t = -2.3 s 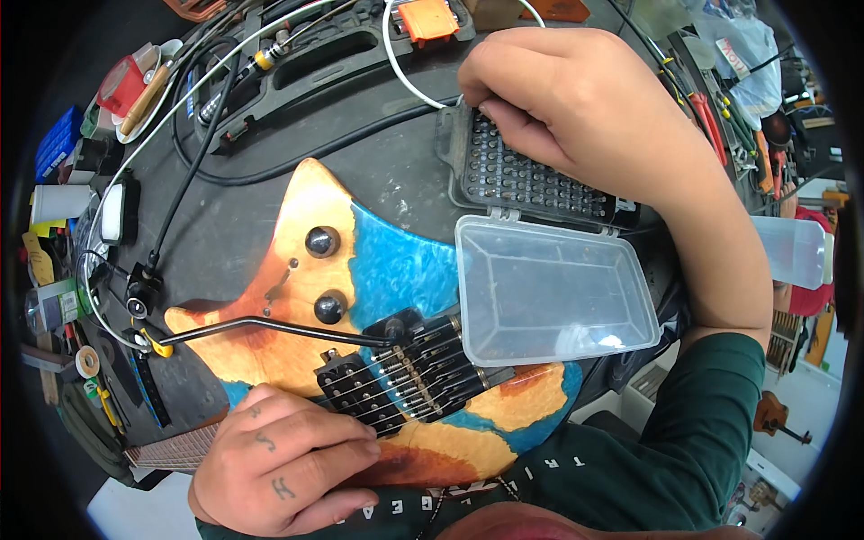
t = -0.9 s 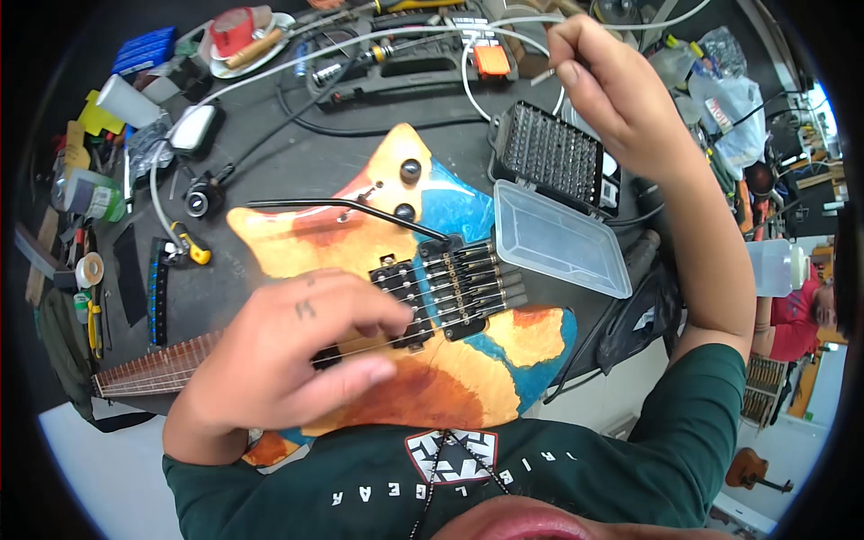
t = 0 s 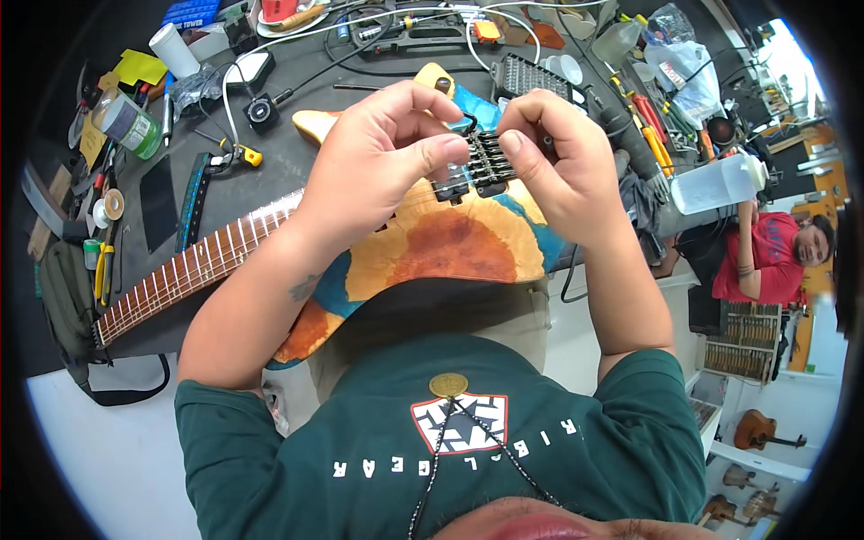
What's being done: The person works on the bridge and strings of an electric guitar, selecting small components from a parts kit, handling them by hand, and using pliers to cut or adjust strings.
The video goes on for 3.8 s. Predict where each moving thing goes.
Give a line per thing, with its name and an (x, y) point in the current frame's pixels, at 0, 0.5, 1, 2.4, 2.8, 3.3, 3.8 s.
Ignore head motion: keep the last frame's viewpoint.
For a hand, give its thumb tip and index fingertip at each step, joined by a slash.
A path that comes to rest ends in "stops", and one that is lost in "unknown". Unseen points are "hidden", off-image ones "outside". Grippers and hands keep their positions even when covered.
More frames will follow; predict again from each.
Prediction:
small grey metal bit driver: (489, 135) (507, 146) (521, 155) hidden hidden hidden hidden
left hand: (459, 139)/(460, 120) (466, 145)/(463, 115) (446, 114)/(437, 87) (437, 137)/(436, 103) (437, 144)/(439, 109) (432, 155)/(437, 118) (428, 163)/(437, 124)
right hand: (502, 144)/(505, 131) (493, 170)/(479, 159) (527, 162)/(523, 150) (506, 175)/(512, 164) (535, 140)/(541, 137) (531, 50)/(524, 41) (521, 55)/(497, 24)

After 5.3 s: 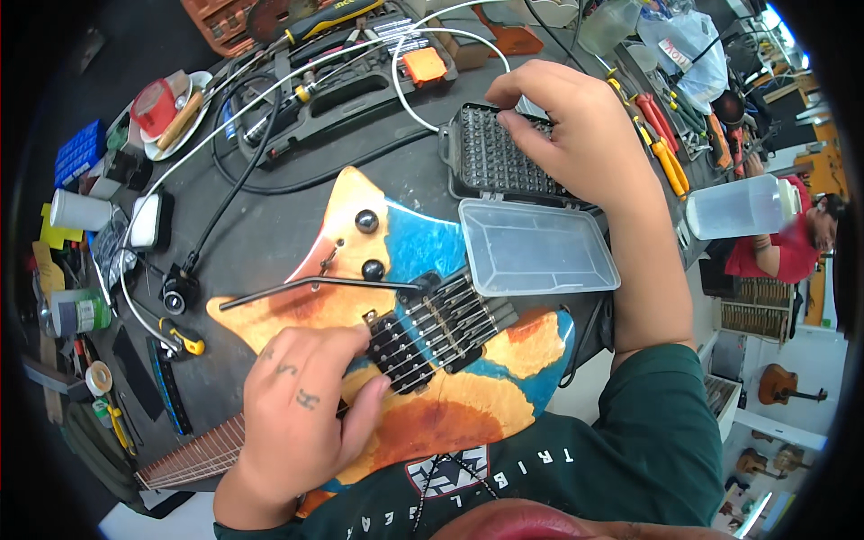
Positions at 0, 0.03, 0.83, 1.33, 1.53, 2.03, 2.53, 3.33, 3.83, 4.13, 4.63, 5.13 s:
left hand: (376, 383)/(365, 335) (375, 385)/(364, 338) (373, 395)/(363, 342) (376, 394)/(366, 338) (378, 395)/(365, 340) (379, 393)/(364, 338) (376, 369)/(367, 324) (370, 370)/(364, 326) (357, 382)/(341, 328) stops
right hand: (512, 114)/(505, 97) (510, 114)/(505, 99) (497, 126)/(502, 115) (508, 111)/(505, 100) (508, 113)/(507, 103) (480, 111)/(480, 101) (482, 94)/(490, 85) (566, 92)/(573, 92) (555, 131)/(560, 125) (545, 138)/(550, 129) (549, 147)/(551, 137) (554, 150)/(555, 141)

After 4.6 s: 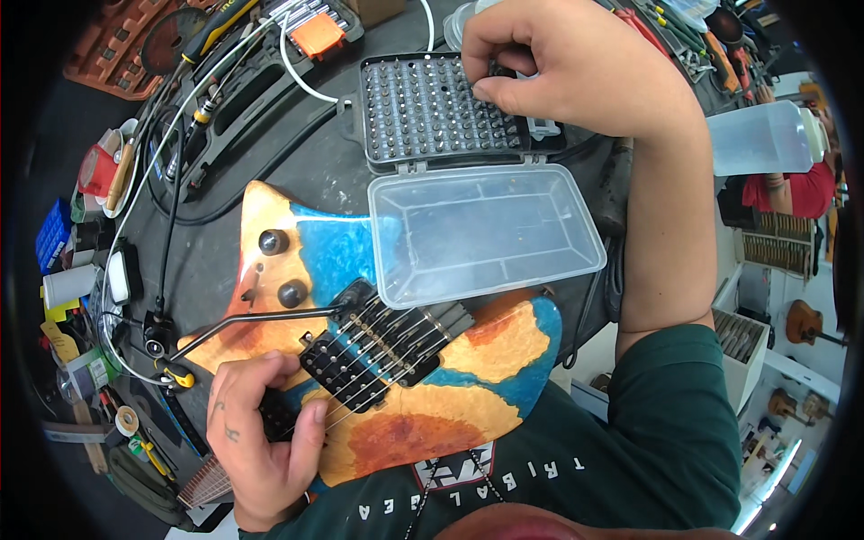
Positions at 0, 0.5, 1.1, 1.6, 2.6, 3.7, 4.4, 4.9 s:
right hand: (489, 89)/(492, 75) (497, 91)/(499, 79) (502, 105)/(503, 89) (525, 102)/(515, 90) (520, 83)/(521, 72) (506, 78)/(505, 69) (491, 114)/(488, 105) (492, 130)/(502, 118)

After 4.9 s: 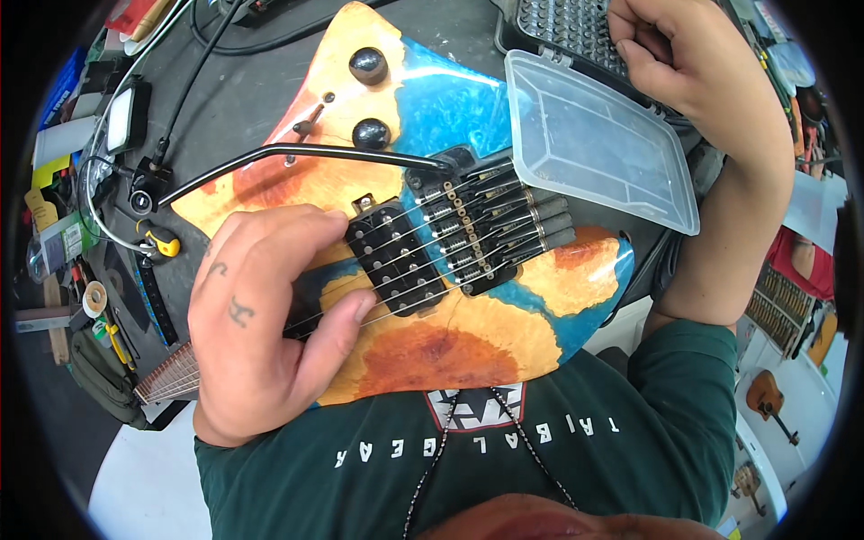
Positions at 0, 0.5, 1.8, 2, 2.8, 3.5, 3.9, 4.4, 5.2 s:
left hand: (357, 299)/(337, 226) (345, 289)/(336, 221) (345, 287)/(334, 219) (342, 285)/(334, 220) (347, 293)/(330, 230) (350, 293)/(329, 232) (347, 286)/(334, 224) (351, 294)/(333, 227) (368, 318)/(353, 234)
right hand: (632, 65)/(646, 59) (629, 57)/(645, 52) (627, 55)/(640, 50) (633, 58)/(645, 54) (653, 72)/(637, 56) (639, 57)/(637, 52) (638, 69)/(643, 66) (666, 56)/(675, 49) (684, 68)/(658, 41)

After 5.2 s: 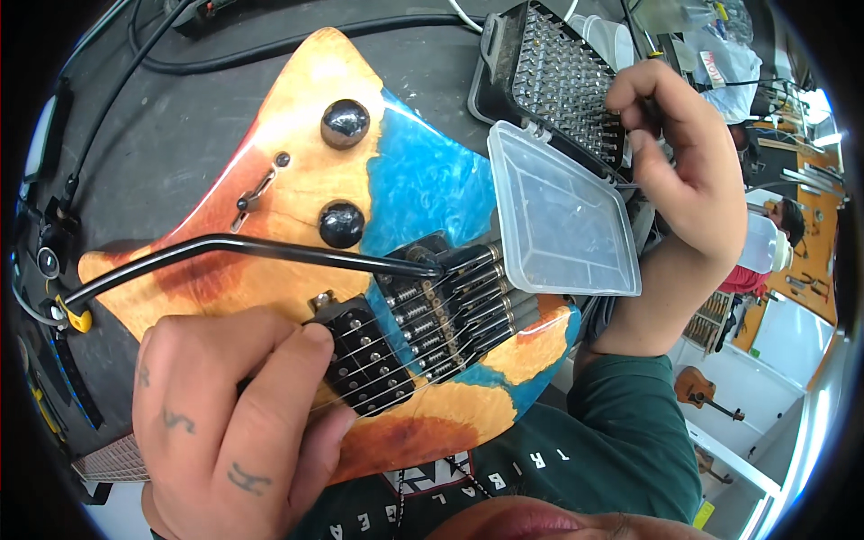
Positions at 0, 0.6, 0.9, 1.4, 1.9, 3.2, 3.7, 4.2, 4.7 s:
small grey metal bit driver: (629, 185) (644, 119) (621, 139) (616, 144) (621, 131) (656, 61) (732, 75) (687, 68) (628, 110)
left hand: (328, 414)/(316, 338) (322, 411)/(301, 337) (324, 415)/(304, 342) (331, 418)/(310, 342) (327, 415)/(311, 344) (317, 402)/(306, 329) stops
right hand: (642, 138)/(624, 113) (639, 129)/(640, 89) (619, 153)/(620, 121) (626, 153)/(631, 129) (619, 142)/(625, 114) (662, 82)/(650, 61) (752, 78)/(738, 58) (673, 78)/(673, 44) (649, 122)/(649, 46)

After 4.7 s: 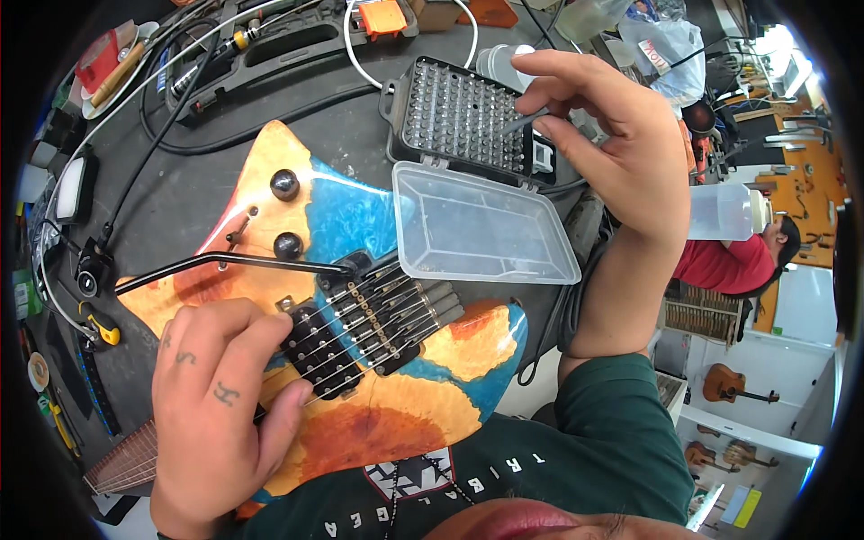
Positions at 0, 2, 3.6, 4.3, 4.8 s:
small grey metal bit driver: (524, 120) (507, 131) (542, 117) (522, 103) (522, 100)
right hand: (552, 125)/(522, 58) (525, 136)/(526, 109) (562, 125)/(542, 87) (517, 148)/(512, 135) (515, 149)/(513, 138)

